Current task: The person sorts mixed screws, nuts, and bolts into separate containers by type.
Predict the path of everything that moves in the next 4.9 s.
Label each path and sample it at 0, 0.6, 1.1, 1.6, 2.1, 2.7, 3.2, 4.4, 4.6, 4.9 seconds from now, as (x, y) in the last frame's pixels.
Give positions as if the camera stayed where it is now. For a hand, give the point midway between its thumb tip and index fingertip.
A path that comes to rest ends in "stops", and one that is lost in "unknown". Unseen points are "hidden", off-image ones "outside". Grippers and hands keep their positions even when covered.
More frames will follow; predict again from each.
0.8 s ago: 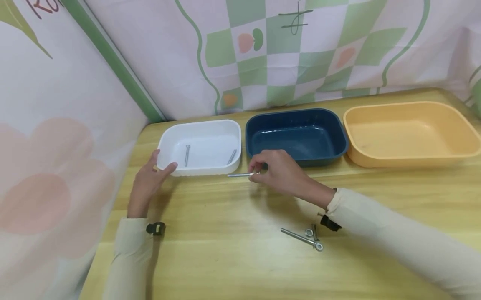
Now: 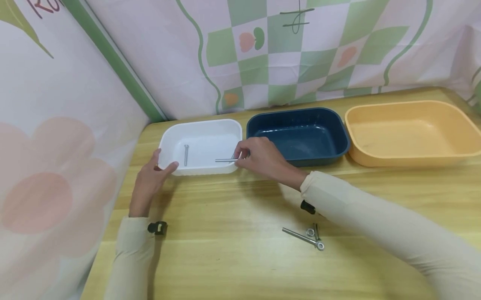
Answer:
silver bolt: (228, 160) (224, 160) (220, 162) (217, 161) (220, 159) (223, 156) stops
right hand: (246, 161) (242, 161) (238, 162) (234, 160) (234, 156) (243, 155) (262, 157) (314, 177) (324, 180) (335, 188)

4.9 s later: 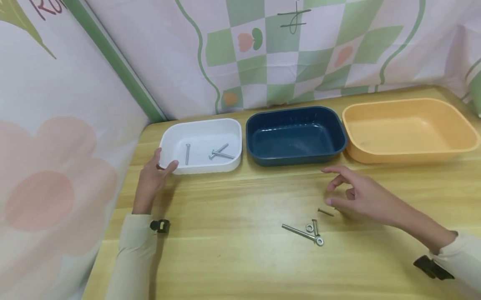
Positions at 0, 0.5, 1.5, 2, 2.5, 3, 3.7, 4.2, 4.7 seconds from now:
long silver bolt: (299, 232) (299, 232) (299, 232) (299, 232) (299, 232) (296, 229) (297, 228) (292, 212) (282, 189)
right hand: (332, 184) (335, 196) (317, 221) (310, 223) (303, 228) (305, 230) (305, 229) (300, 214) (291, 190)

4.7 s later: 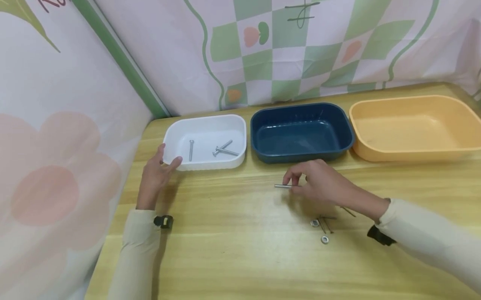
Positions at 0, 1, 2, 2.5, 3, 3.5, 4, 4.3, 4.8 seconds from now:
long silver bolt: (288, 187) (256, 159) (225, 151) (222, 153) (218, 156) (217, 151) (221, 150) stops
right hand: (297, 188) (268, 159) (236, 151) (233, 153) (230, 154) (233, 152) (233, 150) (237, 147) (254, 145)

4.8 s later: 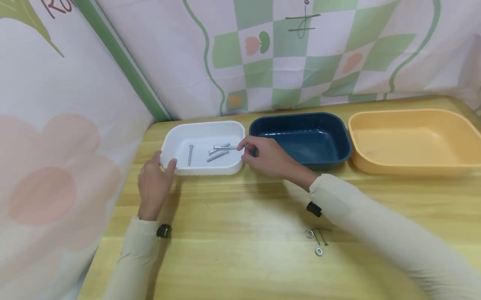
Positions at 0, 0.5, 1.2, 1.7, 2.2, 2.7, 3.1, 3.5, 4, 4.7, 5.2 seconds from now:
left hand: (177, 157) (177, 163) (199, 162) (222, 155) (244, 148) (258, 146) (264, 148) stops
right hand: (251, 152) (270, 153) (289, 158) (303, 162) (323, 173) (347, 178) (363, 183) (380, 190) (379, 206) (364, 217) (353, 221)

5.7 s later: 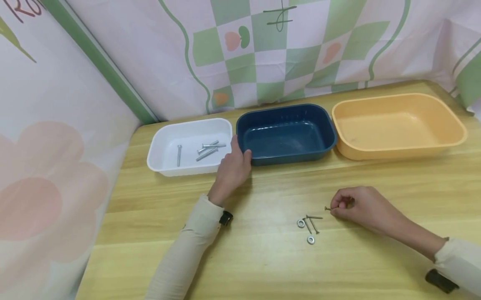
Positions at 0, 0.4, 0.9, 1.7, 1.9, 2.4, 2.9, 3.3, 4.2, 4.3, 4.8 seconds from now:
thin brass screw: (331, 208) (328, 207) (318, 191) (293, 147) (290, 144) (283, 150) hidden hidden hidden hidden hidden
right hand: (341, 211) (339, 210) (331, 194) (306, 150) (302, 146) (298, 144) (296, 139) (313, 146) (338, 190) (337, 194) (330, 200)

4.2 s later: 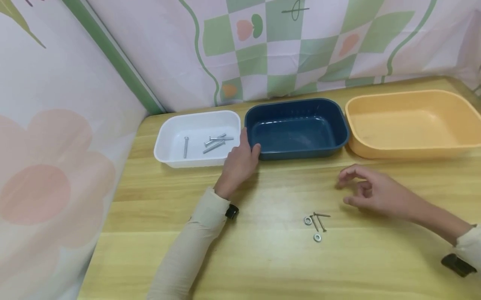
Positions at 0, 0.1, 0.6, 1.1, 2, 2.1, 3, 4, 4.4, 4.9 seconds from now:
thin dark screw: (322, 215) (322, 215) (322, 215) (322, 215) (320, 215) (320, 215) (317, 205) (309, 165) (306, 151) (304, 143)
right hand: (349, 190) (348, 193) (341, 200) (335, 209) (330, 217) (330, 217) (327, 208) (320, 167) (316, 154) (316, 144)

